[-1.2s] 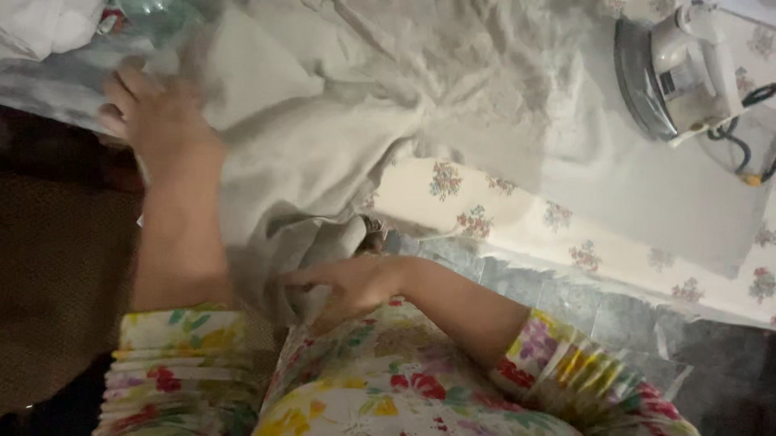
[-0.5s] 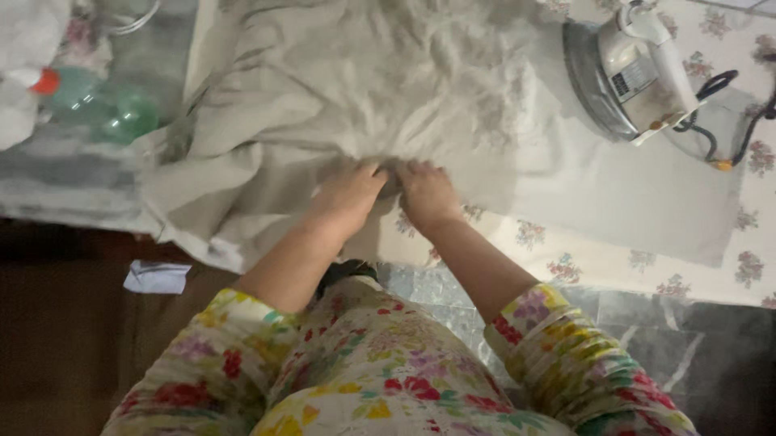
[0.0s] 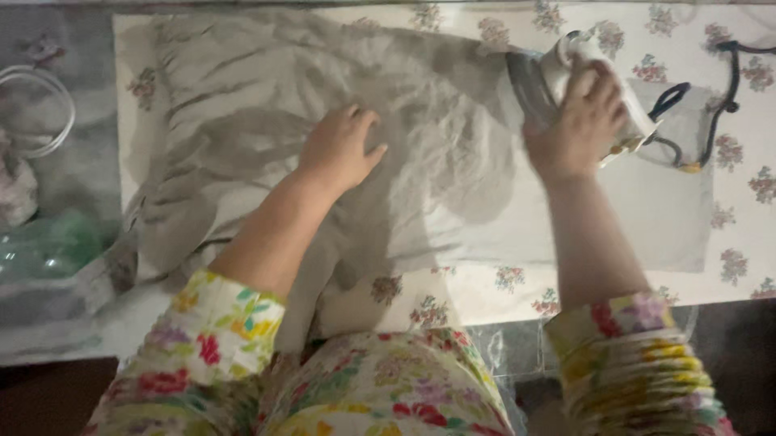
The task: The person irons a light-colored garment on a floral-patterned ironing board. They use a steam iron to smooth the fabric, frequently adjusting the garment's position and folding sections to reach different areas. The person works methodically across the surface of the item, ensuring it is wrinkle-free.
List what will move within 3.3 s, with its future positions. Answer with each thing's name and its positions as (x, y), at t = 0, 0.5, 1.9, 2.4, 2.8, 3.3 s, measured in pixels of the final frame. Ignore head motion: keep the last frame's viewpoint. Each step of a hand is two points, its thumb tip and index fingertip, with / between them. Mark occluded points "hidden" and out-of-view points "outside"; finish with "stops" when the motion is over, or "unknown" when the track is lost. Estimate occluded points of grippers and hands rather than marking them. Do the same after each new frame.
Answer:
light grey trousers: (382, 170) (349, 139) (404, 133) (395, 138) (405, 142) (403, 150)
white steam iron: (576, 99) (560, 31) outside outside outside outside
left hand: (382, 151)/(373, 121) (415, 25)/outside outside outside (254, 62)/(174, 23) (221, 80)/(150, 15)
right hand: (523, 119)/(571, 60) (508, 99)/(523, 39) outside outside (443, 16)/outside (456, 39)/outside

